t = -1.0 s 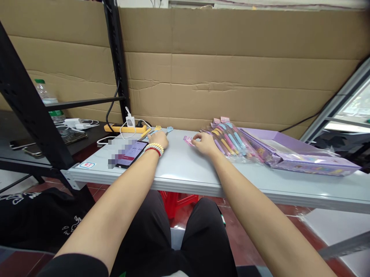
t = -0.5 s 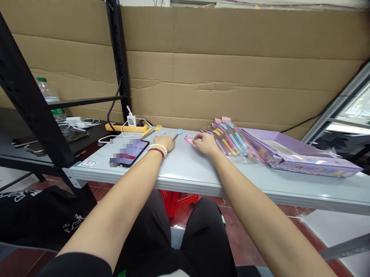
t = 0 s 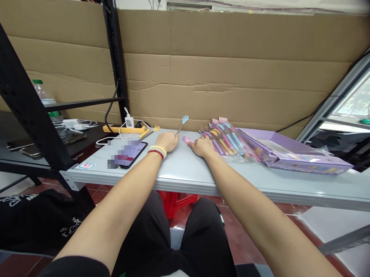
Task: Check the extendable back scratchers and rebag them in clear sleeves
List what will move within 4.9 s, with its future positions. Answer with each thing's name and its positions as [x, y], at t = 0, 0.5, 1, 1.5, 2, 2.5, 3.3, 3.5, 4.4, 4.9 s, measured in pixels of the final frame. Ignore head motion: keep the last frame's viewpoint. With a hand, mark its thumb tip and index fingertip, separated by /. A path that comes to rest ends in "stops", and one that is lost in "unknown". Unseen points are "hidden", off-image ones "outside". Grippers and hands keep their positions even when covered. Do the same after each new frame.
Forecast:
blue extendable back scratcher: [180, 129] [182, 129] [192, 129] [196, 134] [194, 135] [200, 132] [195, 133] [195, 133] [196, 134] [192, 136]
left hand: [177, 135]/[174, 139] [179, 134]/[176, 140] [185, 135]/[181, 142] [191, 138]/[183, 146] [186, 137]/[183, 143] [180, 136]/[183, 135] [178, 138]/[182, 139] [179, 138]/[183, 139] [179, 143]/[179, 138] [185, 134]/[181, 143]

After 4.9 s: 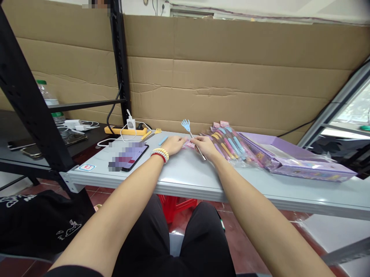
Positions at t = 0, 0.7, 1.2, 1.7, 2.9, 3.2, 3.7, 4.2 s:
blue extendable back scratcher: [194, 139] [180, 134] [185, 134] [200, 131] [207, 137] [208, 137] [215, 137] [210, 136]
blue handle grip: [162, 141] hidden hidden hidden [178, 141] [180, 139] [185, 138] [186, 141]
left hand: [187, 138]/[183, 147] [177, 128]/[178, 135] [187, 127]/[188, 133] [170, 139]/[166, 135] [171, 141]/[173, 142] [176, 139]/[179, 140] [181, 136]/[181, 143] [191, 143]/[185, 146]
right hand: [190, 140]/[192, 145] [182, 147]/[189, 151] [181, 148]/[189, 154] [190, 135]/[198, 141] [196, 131]/[195, 137] [202, 129]/[198, 135] [207, 130]/[203, 134] [202, 127]/[200, 135]

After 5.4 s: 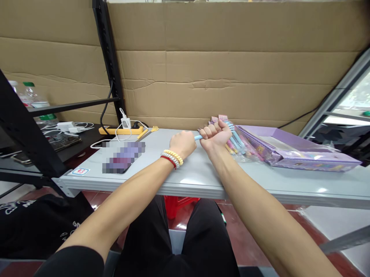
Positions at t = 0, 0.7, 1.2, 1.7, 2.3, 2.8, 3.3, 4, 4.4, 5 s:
blue extendable back scratcher: [211, 134] [208, 135] [211, 130] [283, 120] [196, 134] [219, 130] [247, 127] [193, 132] [195, 128] [227, 129]
blue handle grip: [196, 138] [197, 139] hidden hidden hidden [168, 136] [165, 130] [168, 134] [159, 132] [166, 135]
left hand: [194, 142]/[189, 143] [202, 141]/[197, 138] [186, 136]/[185, 141] [183, 132]/[184, 135] [191, 138]/[191, 139] [185, 135]/[183, 140] [180, 129]/[172, 134] [190, 135]/[187, 134] [175, 131]/[178, 131] [184, 135]/[186, 134]
right hand: [220, 119]/[220, 133] [215, 117]/[214, 134] [245, 113]/[242, 122] unknown

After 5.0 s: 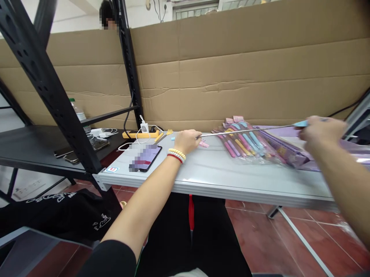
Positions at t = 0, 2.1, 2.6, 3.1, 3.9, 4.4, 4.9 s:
blue extendable back scratcher: [243, 131] [199, 142] [196, 142] [194, 135] [198, 141] [199, 143] [201, 141]
blue handle grip: [181, 138] [183, 145] [180, 145] hidden hidden hidden hidden
clear plastic sleeve: hidden hidden hidden [260, 115] [223, 131] [232, 127] [228, 123]
left hand: [198, 138]/[200, 137] [195, 144]/[196, 143] [194, 144]/[195, 144] [199, 135]/[191, 145] [205, 140]/[205, 144] [206, 144]/[206, 144] [207, 143]/[207, 144]

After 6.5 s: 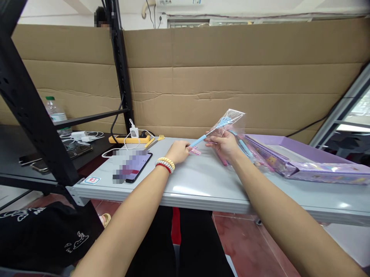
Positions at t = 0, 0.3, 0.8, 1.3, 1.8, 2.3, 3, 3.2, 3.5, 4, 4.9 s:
blue extendable back scratcher: [209, 133] [210, 132] [217, 136] [224, 131] [214, 132] [207, 134] [189, 143] [189, 142] [180, 142] stops
blue handle grip: [198, 142] [198, 142] [202, 144] [210, 138] [207, 139] [204, 142] [193, 154] [192, 153] [188, 150] stops
clear plastic sleeve: [225, 124] [225, 124] [227, 129] [240, 118] [219, 124] [208, 129] [187, 138] [186, 137] [178, 140] [175, 138] [176, 137]
left hand: [190, 147]/[191, 152] [190, 149]/[191, 153] [197, 150]/[194, 145] [200, 146]/[194, 138] [198, 150]/[195, 143] [200, 151]/[197, 144] [200, 144]/[197, 150] [198, 141]/[193, 147] [190, 137]/[186, 143] [185, 141]/[183, 142] [183, 141]/[183, 141]
right hand: [209, 139]/[213, 132] [211, 138]/[213, 130] [208, 132]/[207, 135] [198, 138]/[197, 142] [195, 147]/[196, 151] [195, 148]/[199, 154] [193, 165]/[196, 168] [191, 162]/[193, 163] [191, 161]/[187, 149] [189, 157]/[191, 146] [192, 160]/[191, 155]

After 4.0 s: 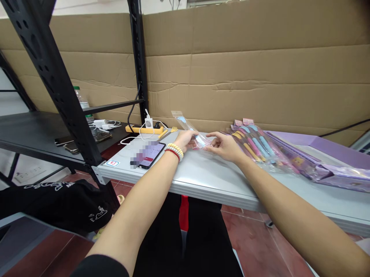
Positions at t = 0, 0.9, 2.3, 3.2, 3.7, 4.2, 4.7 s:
blue extendable back scratcher: [192, 132] [193, 132] [199, 128] [203, 126] [204, 129] [201, 139] [200, 140]
blue handle grip: [199, 140] [200, 141] [206, 140] [207, 139] [208, 141] [208, 149] [207, 149]
clear plastic sleeve: [190, 129] [191, 129] [195, 123] [201, 120] [202, 123] [198, 136] [197, 137]
left hand: [200, 134]/[197, 134] [198, 133]/[197, 133] [212, 145]/[203, 131] [209, 147]/[208, 129] [210, 149]/[210, 132] [206, 140]/[204, 141] [204, 143]/[201, 141]
right hand: [203, 149]/[206, 139] [206, 152]/[205, 148] [208, 138]/[215, 142] [206, 145]/[206, 143] [208, 146]/[207, 145] [208, 152]/[209, 149] [204, 151]/[210, 149]

